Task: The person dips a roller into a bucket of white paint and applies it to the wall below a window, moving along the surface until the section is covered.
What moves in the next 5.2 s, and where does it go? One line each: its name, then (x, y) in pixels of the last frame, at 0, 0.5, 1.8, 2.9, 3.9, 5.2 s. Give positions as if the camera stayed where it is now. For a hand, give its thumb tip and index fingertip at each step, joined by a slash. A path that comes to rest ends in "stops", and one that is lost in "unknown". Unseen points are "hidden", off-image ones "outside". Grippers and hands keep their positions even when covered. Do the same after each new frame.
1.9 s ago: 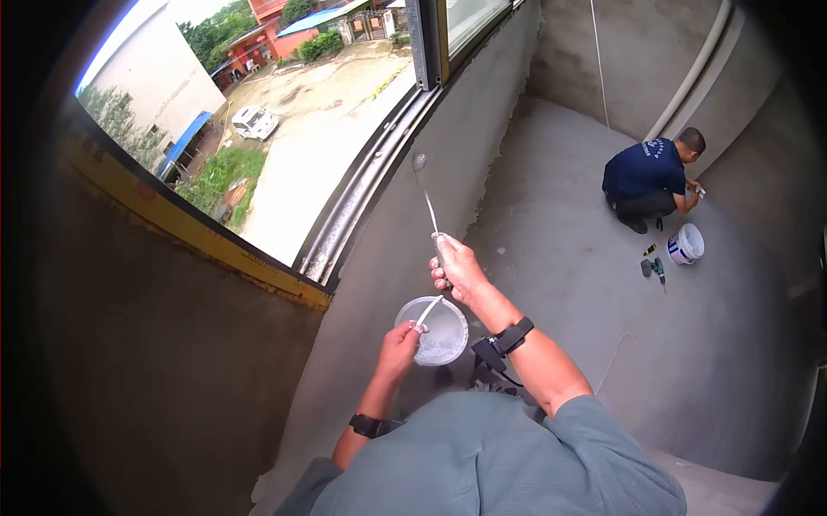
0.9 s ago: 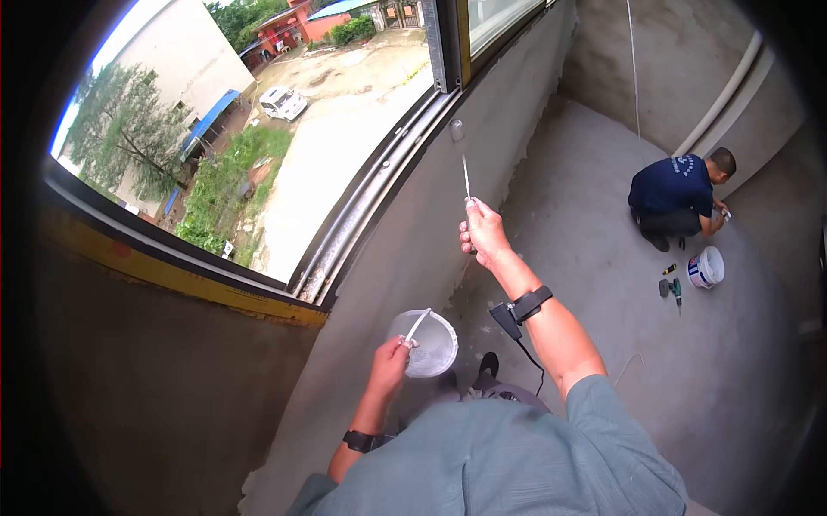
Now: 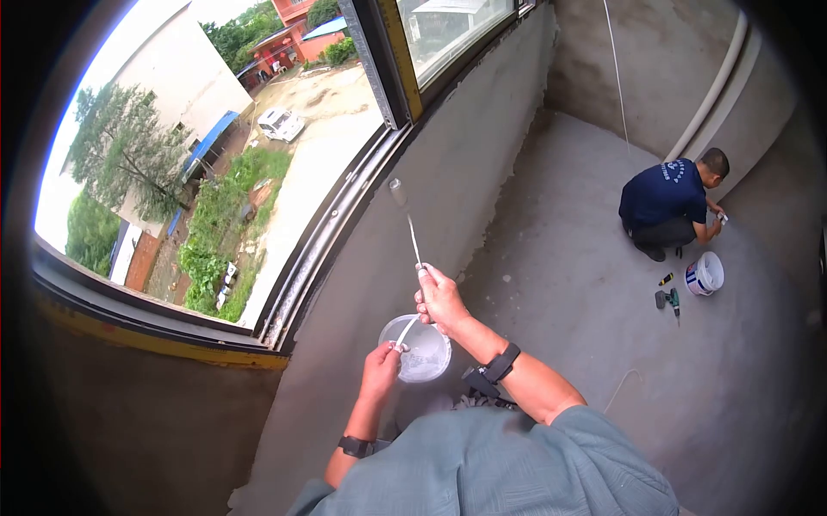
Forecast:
small paint roller: (413, 240) (430, 202) (449, 167) (456, 168) (453, 172) (466, 140)
small translucent paint bucket: (416, 348) (420, 313) (448, 251) (463, 249) (464, 251) (452, 248)
left hand: (399, 349)/(406, 354) (408, 311)/(414, 317) (441, 251)/(445, 258) (447, 243)/(450, 249) (449, 241)/(454, 246) (442, 246)/(448, 252)
right hand: (421, 271)/(417, 266) (434, 230)/(430, 228) (458, 194)/(452, 194) (462, 191)/(457, 190) (459, 193)/(454, 195) (469, 156)/(462, 159)

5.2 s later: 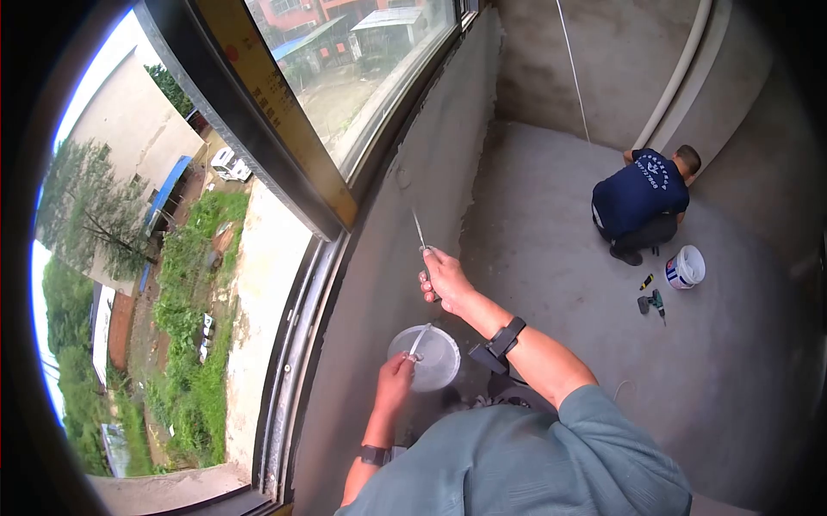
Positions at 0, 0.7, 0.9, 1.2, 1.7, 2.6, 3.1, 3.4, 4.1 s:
small paint roller: (419, 228) (413, 256) (414, 257) (413, 258) (416, 260) (419, 245) (433, 199) (429, 208) (441, 176)
small translucent paint bucket: (424, 359) (432, 352) (432, 351) (434, 353) (436, 351) (431, 350) (416, 384) (412, 388) (409, 440)
left hand: (412, 359)/(420, 363) (418, 350)/(424, 356) (418, 351)/(424, 356) (420, 350)/(426, 356) (423, 348)/(429, 354) (422, 352)/(426, 359) (405, 387)/(410, 391) (399, 397)/(405, 400) (389, 444)/(395, 445)
right hand: (425, 252)/(417, 251) (427, 286)/(418, 282) (427, 286)/(418, 282) (427, 287)/(418, 283) (430, 287)/(421, 283) (433, 272)/(423, 272) (440, 221)/(432, 220) (439, 230)/(431, 231) (450, 196)/(440, 198)

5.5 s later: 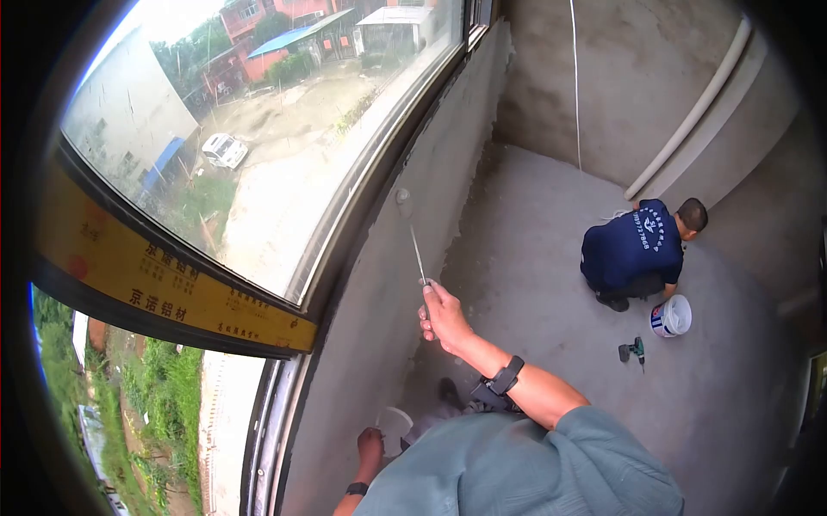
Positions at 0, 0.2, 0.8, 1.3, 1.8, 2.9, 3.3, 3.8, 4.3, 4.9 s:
small paint roller: (417, 254) (418, 250) (414, 269) (430, 234) (449, 176) (455, 185) (466, 154) (477, 110) (476, 114) (487, 97)
small translucent paint bucket: (390, 430) (403, 399) (435, 342) (433, 337) (432, 333) (463, 291) (475, 266) (476, 203) (476, 187) (487, 167)
left hand: (377, 432)/(382, 437) (395, 403)/(398, 407) (427, 346)/(433, 350) (424, 350)/(429, 354) (425, 345)/(431, 352) (451, 302)/(456, 307) (462, 275)/(466, 280) (468, 210)/(472, 215) (468, 190)/(471, 194) (479, 171)/(483, 173)
right hand: (425, 290)/(419, 283) (425, 283)/(419, 277) (426, 300)/(416, 295) (442, 264)/(431, 261) (454, 194)/(446, 194) (467, 207)/(455, 207) (474, 169)/(463, 171) (484, 122)/(476, 125) (485, 127)/(476, 131) (498, 110)/(488, 115)

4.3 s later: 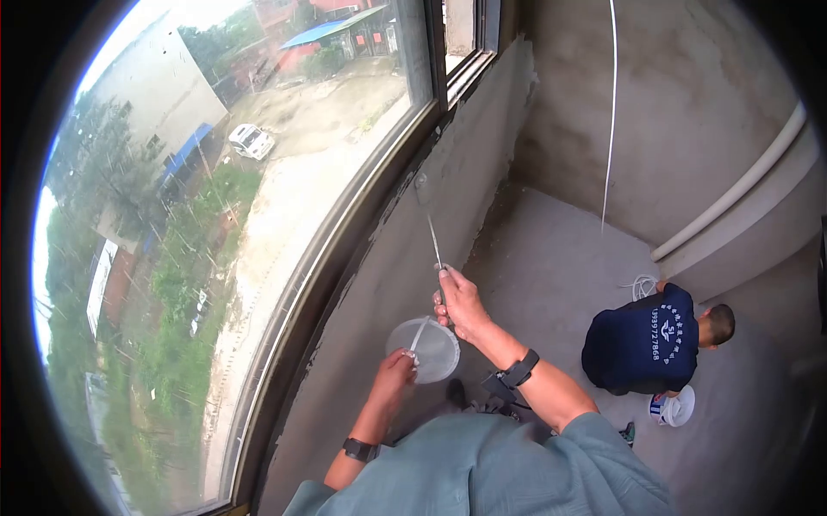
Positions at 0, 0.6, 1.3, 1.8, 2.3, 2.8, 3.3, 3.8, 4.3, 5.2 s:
small paint roller: (434, 243) (461, 200) (484, 191) (486, 154) (454, 172) (445, 170) (446, 165) (405, 228) (356, 317) (335, 421)
small translucent paint bucket: (424, 351) (447, 316) (458, 305) (425, 334) (426, 330) (444, 318) (446, 324) (442, 361) (435, 402) (453, 444)
left hand: (412, 355)/(415, 362) (433, 324)/(437, 329) (448, 318)/(454, 322) (419, 344)/(426, 346) (426, 344)/(433, 345) (446, 336)/(453, 334) (451, 339)/(459, 336) (448, 374)/(454, 370) (442, 409)/(447, 405) (456, 447)/(462, 440)
right hand: (441, 273)/(433, 268) (472, 230)/(462, 230) (514, 225)/(512, 213) (519, 159)/(518, 147) (491, 163)/(484, 150) (477, 151)/(472, 141) (475, 146)/(469, 137) (439, 198)/(434, 188) (391, 281)/(388, 265) (358, 395)/(367, 390)

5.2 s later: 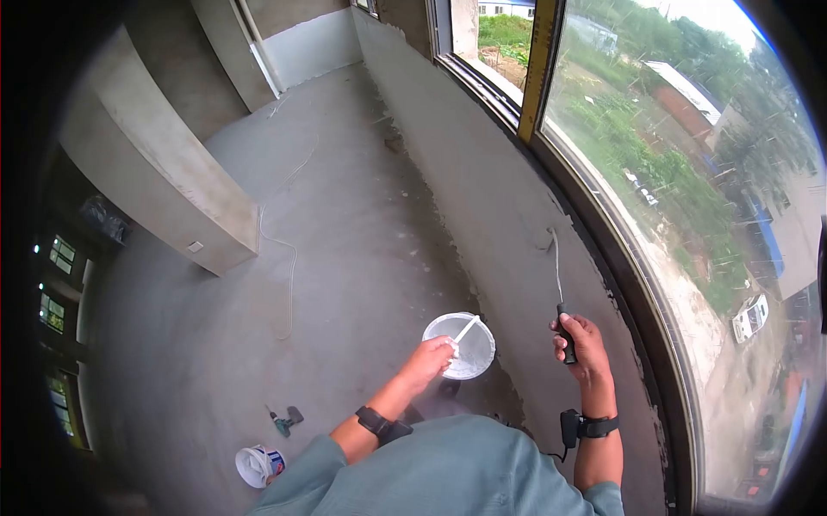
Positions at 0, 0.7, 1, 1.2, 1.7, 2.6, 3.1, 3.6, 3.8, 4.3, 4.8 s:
small paint roller: (558, 281) (624, 428) (632, 466) (630, 457) (605, 373) (524, 221) (556, 263) (613, 381) (623, 406) (611, 372) (560, 261)
small translucent paint bucket: (459, 346) (495, 396) (503, 404) (499, 398) (465, 362) (428, 339) (430, 342) (466, 381) (473, 394) (448, 392) (418, 357)
left hand: (454, 346)/(455, 354) (487, 392)/(488, 400) (494, 399)/(495, 407) (490, 394)/(492, 403) (466, 361)/(468, 370) (434, 335)/(438, 345) (435, 340)/(440, 348) (463, 375)/(467, 385) (469, 388)/(473, 397) (449, 386)/(455, 393) (421, 359)/(424, 364)
right hand: (565, 316)/(561, 325) (618, 470)/(616, 468) (624, 506)/(622, 494) (622, 499)/(619, 488) (607, 419)/(604, 416) (535, 246)/(535, 253) (566, 304)/(564, 308) (615, 425)/(610, 424) (621, 450)/(614, 443) (611, 414)/(606, 412) (570, 296)/(568, 306)

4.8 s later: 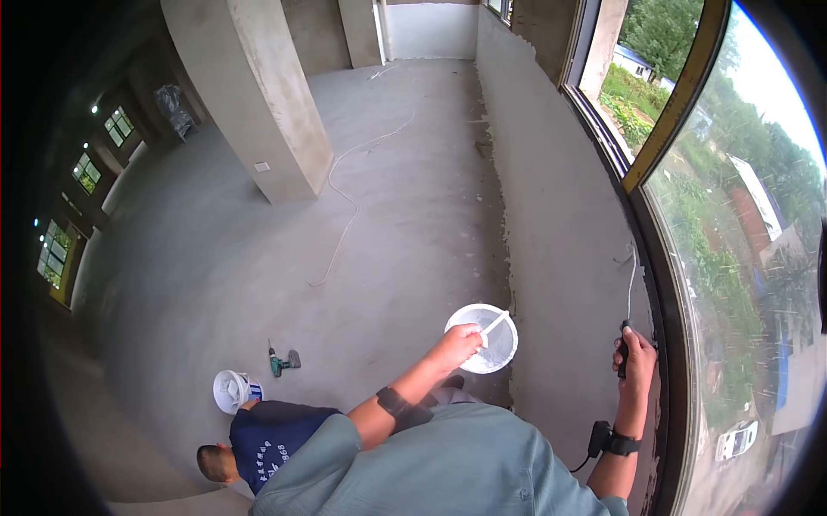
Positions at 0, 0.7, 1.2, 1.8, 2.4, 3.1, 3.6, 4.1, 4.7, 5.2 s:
small paint roller: (629, 297) (638, 366) (636, 433) (626, 329) (610, 268) (586, 189) (578, 170) (602, 220) (597, 209) (594, 206)
small translucent paint bucket: (481, 338) (496, 370) (517, 388) (490, 331) (460, 297) (479, 236) (487, 234) (501, 266) (499, 243) (475, 256)
left hand: (482, 340)/(483, 346) (491, 367)/(492, 374) (508, 383)/(507, 389) (487, 331)/(490, 339) (457, 295)/(460, 303) (472, 236)/(474, 241) (478, 241)/(481, 243) (490, 265)/(491, 270) (484, 244)/(487, 249) (463, 257)/(465, 261)
right hand: (628, 329)/(622, 337) (630, 405)/(623, 404) (623, 475)/(618, 470) (622, 365)/(615, 367) (611, 296)/(606, 302) (586, 208)/(582, 216) (576, 183)/(571, 190) (602, 246)/(598, 254) (597, 232)/(592, 241) (595, 225)/(591, 234)

